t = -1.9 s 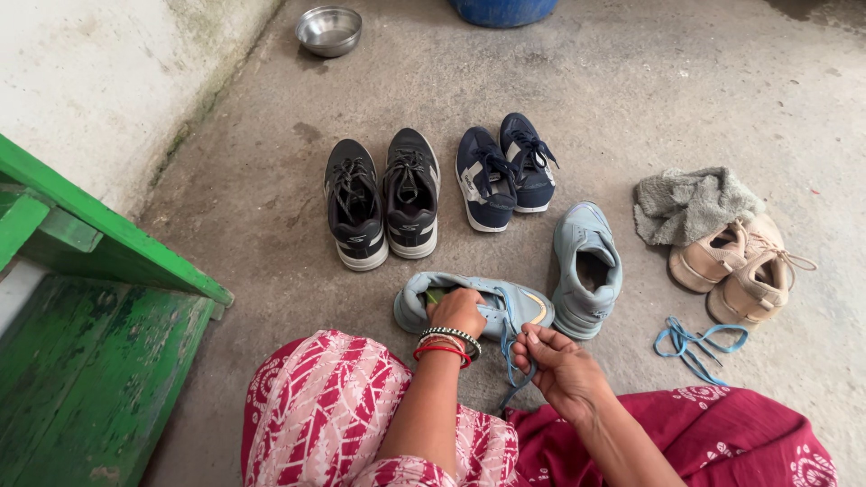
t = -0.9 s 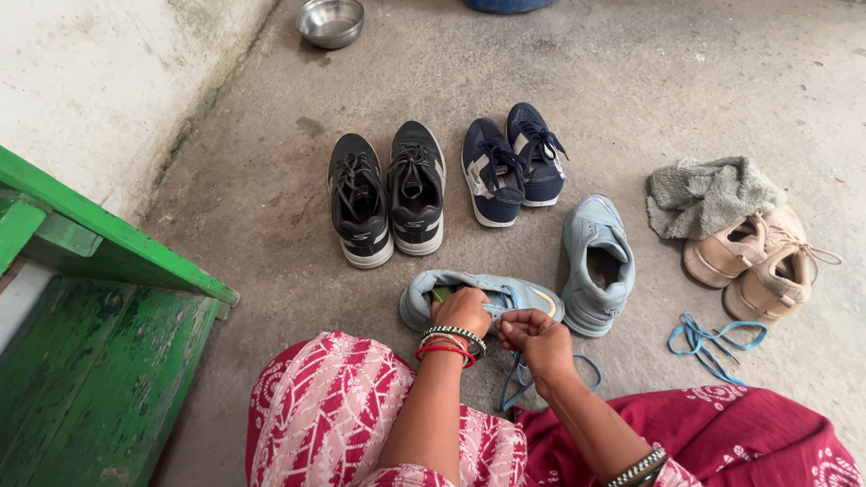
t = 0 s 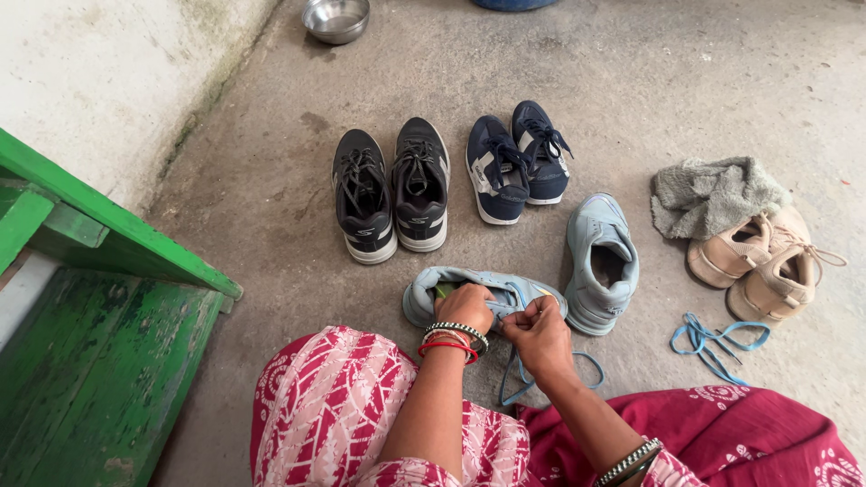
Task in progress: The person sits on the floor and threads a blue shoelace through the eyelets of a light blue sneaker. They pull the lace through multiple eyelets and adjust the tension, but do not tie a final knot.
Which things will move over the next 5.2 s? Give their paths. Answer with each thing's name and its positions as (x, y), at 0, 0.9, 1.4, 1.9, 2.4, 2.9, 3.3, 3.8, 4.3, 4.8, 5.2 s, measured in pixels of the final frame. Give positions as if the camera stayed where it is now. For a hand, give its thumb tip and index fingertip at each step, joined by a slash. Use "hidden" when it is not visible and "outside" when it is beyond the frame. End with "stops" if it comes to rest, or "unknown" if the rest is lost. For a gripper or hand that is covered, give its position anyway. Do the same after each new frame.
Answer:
blue shoelace: (522, 363) (518, 356) (523, 350) (534, 344) (533, 343) (537, 333) (531, 316) (556, 295) (564, 327) (569, 338) (558, 325)
left hand: (485, 314)/(493, 303) (499, 309)/(499, 298) (493, 308)/(496, 288) (499, 302)/(500, 278) (504, 295)/(506, 281) (508, 320)/(506, 301) (506, 319)/(505, 304) (507, 315)/(508, 297) (508, 311)/(509, 296) (483, 286)/(480, 267) (494, 273)/(495, 270)
right hand: (505, 323)/(529, 315) (502, 317)/(511, 300) (504, 298)/(511, 311) (511, 301)/(516, 304) (516, 302)/(517, 302) (528, 254)/(526, 263) (605, 169)/(596, 180) outside outside outside (657, 264)/(646, 240)

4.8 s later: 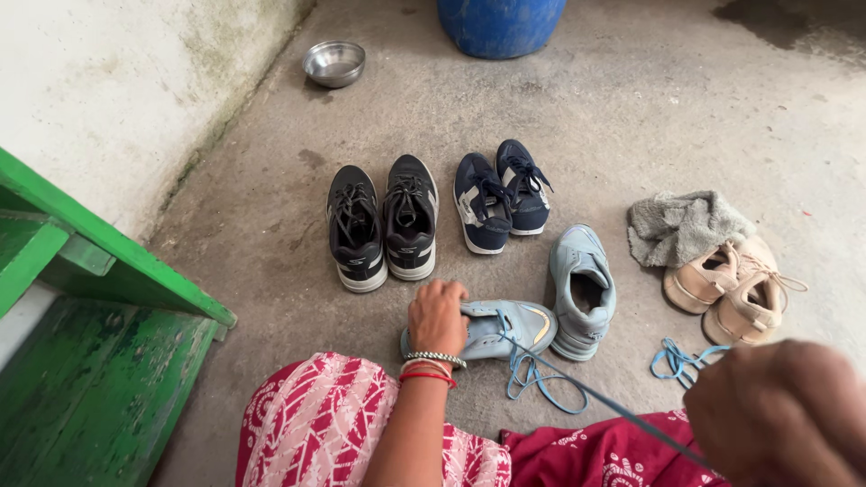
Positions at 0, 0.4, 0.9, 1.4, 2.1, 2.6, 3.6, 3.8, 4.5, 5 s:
blue shoelace: (541, 368) (535, 356) (524, 367) (513, 364) (509, 372) (511, 367) (507, 360) (515, 364) stops
left hand: (468, 319)/(465, 300) (480, 307)/(480, 303) (471, 301)/(473, 303) stops
right hand: (854, 436)/outside (622, 298)/(612, 275) (513, 332)/(509, 323) (488, 318)/(510, 306) (478, 315)/(480, 304) (485, 317)/(491, 305) (505, 304)/(505, 302) (505, 311)/(507, 303) (487, 314)/(507, 302) (482, 309)/(504, 301)

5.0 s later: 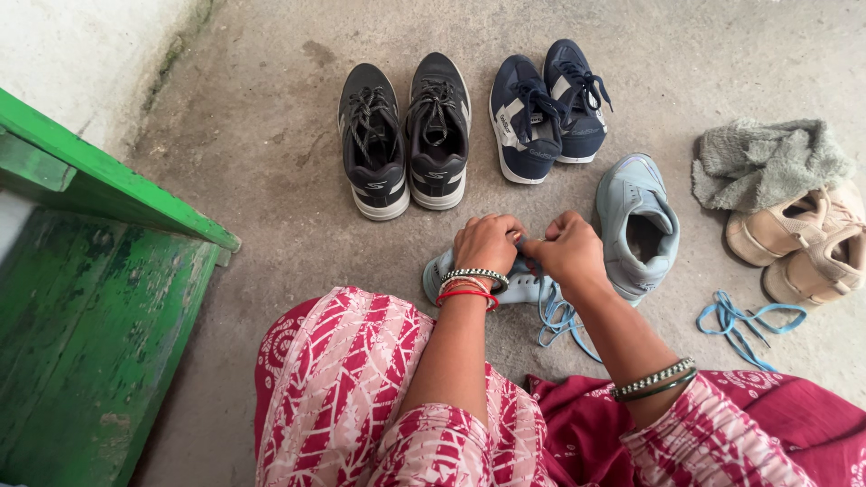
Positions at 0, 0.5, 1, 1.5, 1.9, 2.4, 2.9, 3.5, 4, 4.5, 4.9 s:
light blue sneaker with yellow logo: (503, 273) (502, 274) (502, 272) (501, 270) (502, 275) (509, 272) (513, 271) (521, 264) (526, 269) (529, 269) (533, 268)
blue shoelace: (555, 310) (554, 311) (556, 312) (558, 307) (558, 305) (557, 299) (568, 282) (651, 368) (603, 340) (579, 325) (574, 311)
left hand: (518, 234)/(521, 235) (516, 235)/(521, 234) (514, 232)/(520, 226) (518, 245)/(519, 230) (522, 244)/(512, 232) (521, 249)/(515, 236) (514, 247)/(514, 240) (515, 264)/(518, 264) (515, 262)/(518, 258) (532, 269)/(523, 260) (541, 283)/(531, 279)
right hand: (525, 245)/(551, 237) (519, 239)/(538, 229) (529, 246)/(522, 236) (526, 239)/(533, 236) (530, 239)/(528, 241) (547, 209)/(545, 211) outside outside/(864, 370) unknown

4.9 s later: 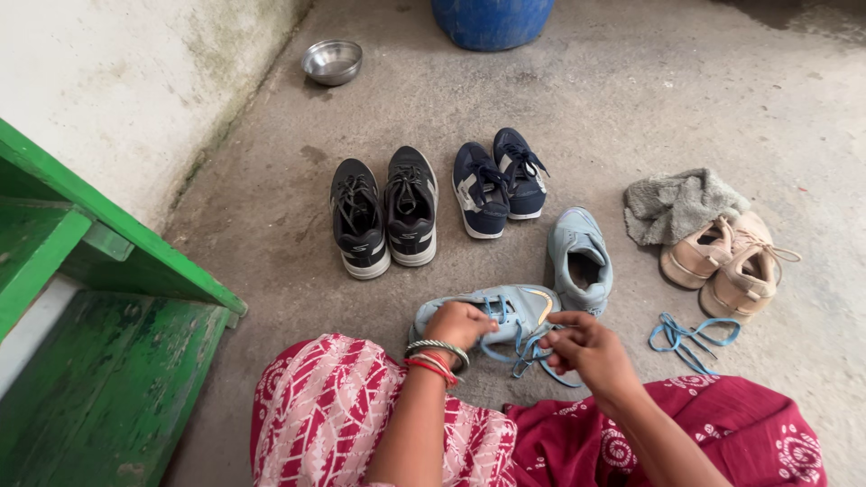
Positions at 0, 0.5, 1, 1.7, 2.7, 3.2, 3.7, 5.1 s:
light blue sneaker with yellow logo: (487, 315) (482, 318) (477, 320) (476, 324) (467, 326) (471, 321) (475, 323) (477, 326)
blue shoelace: (521, 346) (503, 345) (497, 347) (515, 347) (500, 339) (513, 341) (519, 352) (511, 354)
left hand: (497, 328)/(489, 327) (488, 354)/(487, 351) (477, 331)/(470, 320) (484, 338)/(479, 332) (444, 264)/(457, 244) (472, 300)/(468, 298) (474, 319)/(481, 311) (474, 332)/(476, 332)
right hand: (554, 335)/(549, 324) (494, 332)/(497, 338) (500, 349)/(502, 353) (515, 252)/(509, 254) (455, 268)/(452, 267) (498, 281)/(495, 280) (481, 317)/(484, 310) (487, 332)/(489, 332)

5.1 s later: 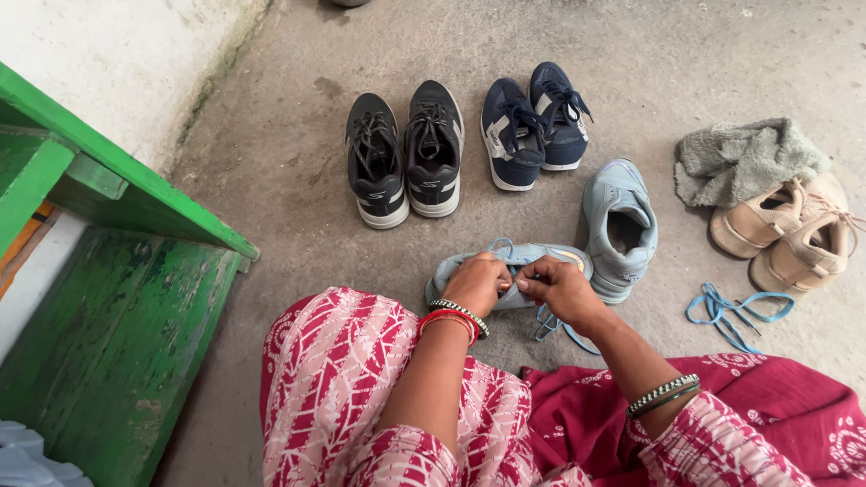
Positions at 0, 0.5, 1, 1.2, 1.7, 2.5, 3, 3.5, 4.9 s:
blue shoelace: (543, 308) (541, 312) (547, 308) (549, 305) (538, 281) (525, 292) (523, 301) stops
left hand: (504, 283)/(506, 284) (505, 281)/(497, 282) (502, 260)/(492, 244) (499, 256)/(490, 240) (521, 291)/(511, 283) (496, 286)/(502, 271) (495, 284)/(501, 269) (501, 288)/(501, 273) (510, 261)/(501, 267)
right hand: (519, 284)/(520, 284) (521, 282)/(523, 281) (513, 273)/(510, 267) (511, 267)/(513, 258) (569, 198)/(582, 200) (529, 259)/(521, 254) (518, 275)/(514, 274) (512, 278)/(497, 273) (518, 270)/(517, 277)

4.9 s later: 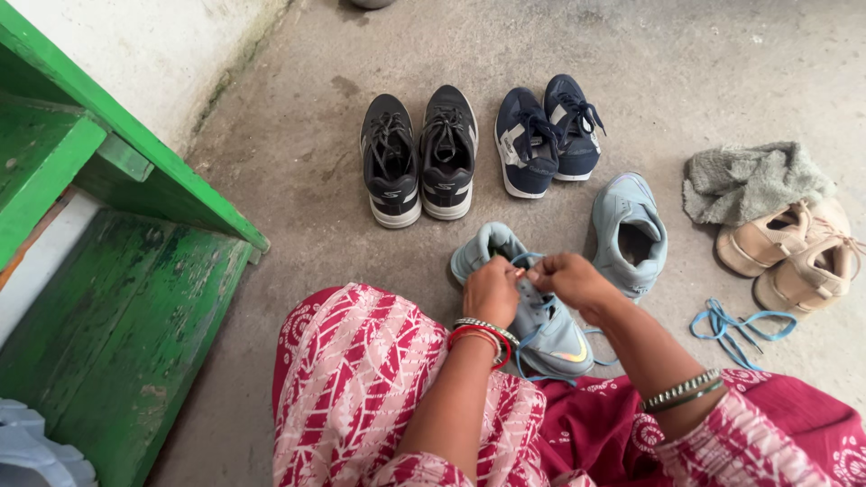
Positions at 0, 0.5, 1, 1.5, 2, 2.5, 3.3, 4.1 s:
blue shoelace: (529, 314) (525, 295) (527, 296) (521, 301) (531, 308) (531, 310) (539, 311) (555, 322)
right hand: (528, 276)/(526, 284) (533, 274)/(537, 275) (533, 275)/(534, 271) (527, 271)/(527, 269) (538, 281)/(535, 282) (536, 287)/(532, 288) (536, 283)/(540, 272) (533, 292)/(533, 286)

